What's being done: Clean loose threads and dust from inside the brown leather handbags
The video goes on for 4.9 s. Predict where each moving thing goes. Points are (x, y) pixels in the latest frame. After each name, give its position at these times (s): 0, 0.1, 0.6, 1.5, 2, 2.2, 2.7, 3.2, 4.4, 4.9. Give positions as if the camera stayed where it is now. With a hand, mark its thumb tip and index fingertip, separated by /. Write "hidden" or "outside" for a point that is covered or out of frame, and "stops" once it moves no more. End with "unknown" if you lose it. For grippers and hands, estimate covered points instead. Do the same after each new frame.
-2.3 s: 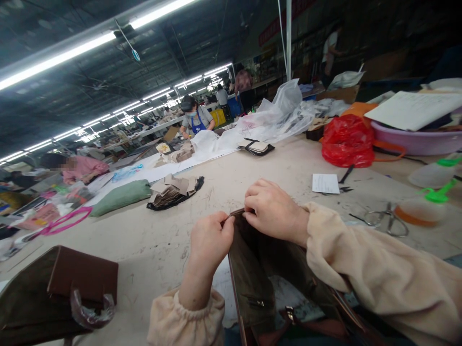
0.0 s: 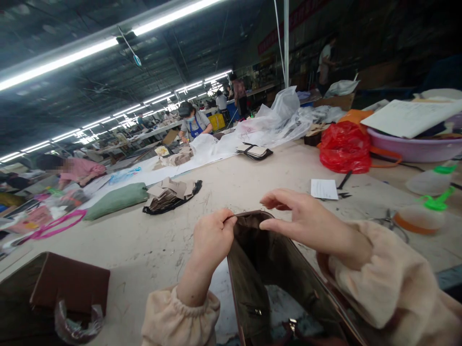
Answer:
brown leather handbag with olive lining: (278, 284) (273, 281) (270, 281) (271, 282) (273, 278) (273, 278) (278, 277) (283, 279) (281, 275) (282, 275)
left hand: (233, 218)/(237, 223) (233, 218)/(236, 223) (239, 223)/(249, 220) (240, 218)/(238, 213) (251, 221)/(250, 221) (251, 221)/(251, 223) (250, 217)/(249, 220) (250, 216)/(250, 219) (253, 221)/(252, 211) (249, 216)/(248, 219)
right hand: (263, 223)/(264, 209) (271, 222)/(268, 212) (274, 222)/(259, 212) (275, 218)/(257, 212) (275, 219)/(256, 211) (274, 218)/(256, 211) (278, 215)/(259, 210) (266, 214)/(260, 218) (264, 210)/(264, 217) (264, 209)/(265, 216)

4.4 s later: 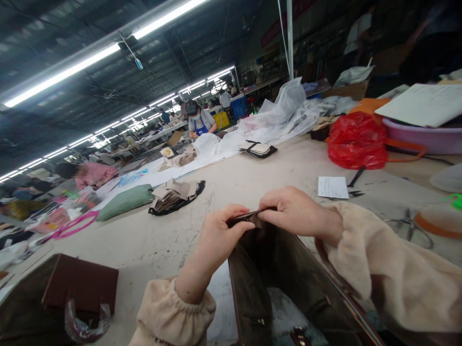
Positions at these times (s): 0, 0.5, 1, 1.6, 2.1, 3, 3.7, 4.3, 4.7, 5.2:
brown leather handbag with olive lining: (280, 285) (282, 285) (286, 284) (287, 284) (286, 284) (290, 282) (287, 295) (274, 299) (276, 295) (279, 294)
left hand: (251, 225)/(250, 214) (247, 220)/(246, 223) (246, 217)/(245, 221) (245, 218)/(245, 222) (252, 223)/(252, 215) (254, 218)/(252, 218) (229, 240)/(243, 248) (220, 245)/(233, 256) stops
right hand: (262, 213)/(263, 220) (262, 212)/(264, 220) (264, 212)/(265, 219) (254, 213)/(256, 217) (257, 212)/(264, 217) (259, 211)/(264, 216) (254, 219)/(253, 214) (235, 222)/(237, 221) (237, 218)/(242, 221) (241, 227)/(252, 220)

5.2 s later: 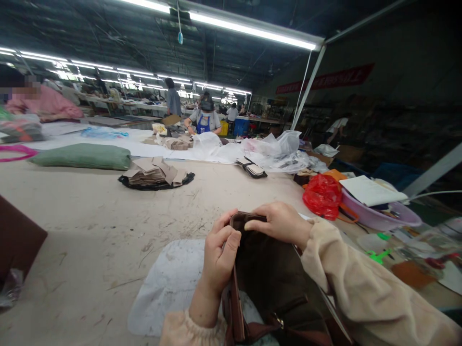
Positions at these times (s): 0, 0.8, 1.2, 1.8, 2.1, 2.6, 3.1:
right hand: (247, 224)/(252, 223) (242, 214)/(253, 220) (244, 225)/(242, 210) (243, 219)/(249, 218) (246, 219)/(249, 218) (241, 223)/(242, 215) (251, 215)/(246, 206)

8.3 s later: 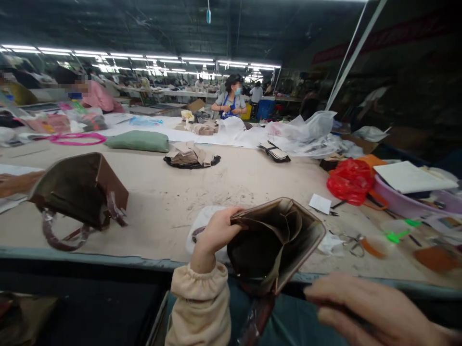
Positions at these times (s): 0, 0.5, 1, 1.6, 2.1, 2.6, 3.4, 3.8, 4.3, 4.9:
brown leather handbag with olive lining: (273, 250) (264, 251) (267, 254) (270, 254) (273, 248) (273, 248) (272, 247) (274, 247) (271, 246) (280, 246)
left hand: (244, 229)/(250, 217) (247, 223)/(248, 212) (249, 219)/(253, 216) (251, 218)/(254, 217) (249, 217)/(251, 218) (249, 218)/(251, 220) (249, 220)/(249, 216) (245, 217)/(249, 216) (264, 213)/(256, 199) (269, 206)/(260, 211)

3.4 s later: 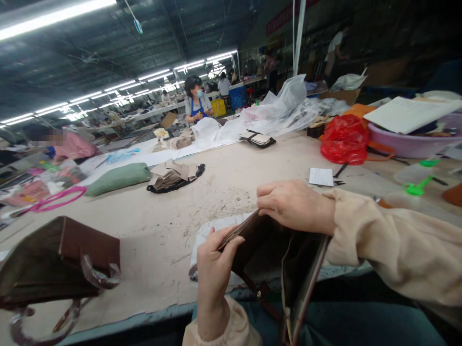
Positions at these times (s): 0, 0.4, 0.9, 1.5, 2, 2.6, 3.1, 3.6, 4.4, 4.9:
brown leather handbag with olive lining: (274, 264) (276, 264) (273, 264) (284, 261) (281, 259) (279, 257) (281, 258) (286, 258) (277, 259) (292, 253)
left hand: (239, 238)/(239, 231) (234, 237)/(239, 232) (251, 227)/(240, 210) (258, 211)/(252, 219) (258, 210)/(251, 220) (259, 211)/(253, 221) (259, 211)/(253, 221) (263, 213)/(260, 216) (268, 199)/(257, 205) (266, 206)/(255, 210)
right hand: (260, 209)/(268, 214) (261, 209)/(268, 214) (261, 210)/(264, 212) (285, 208)/(290, 201) (281, 203)/(287, 206) (279, 198)/(285, 200) (279, 196)/(284, 195) (275, 197)/(274, 198) (344, 293)/(345, 227) (313, 326)/(314, 279)

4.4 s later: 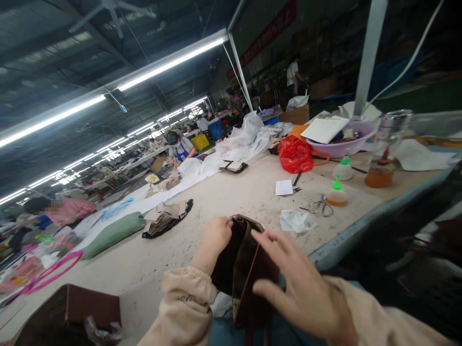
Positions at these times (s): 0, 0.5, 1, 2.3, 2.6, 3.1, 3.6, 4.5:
brown leather handbag with olive lining: (245, 269) (249, 261) (242, 267) (236, 259) (234, 259) (235, 261) (236, 263) (236, 270)
right hand: (256, 276)/(250, 234) (266, 313)/(250, 274) (268, 231)/(251, 217) (245, 224)/(239, 227) (243, 223)/(244, 229) (243, 224)/(246, 231) (244, 225)/(243, 229) (230, 239)/(233, 229)

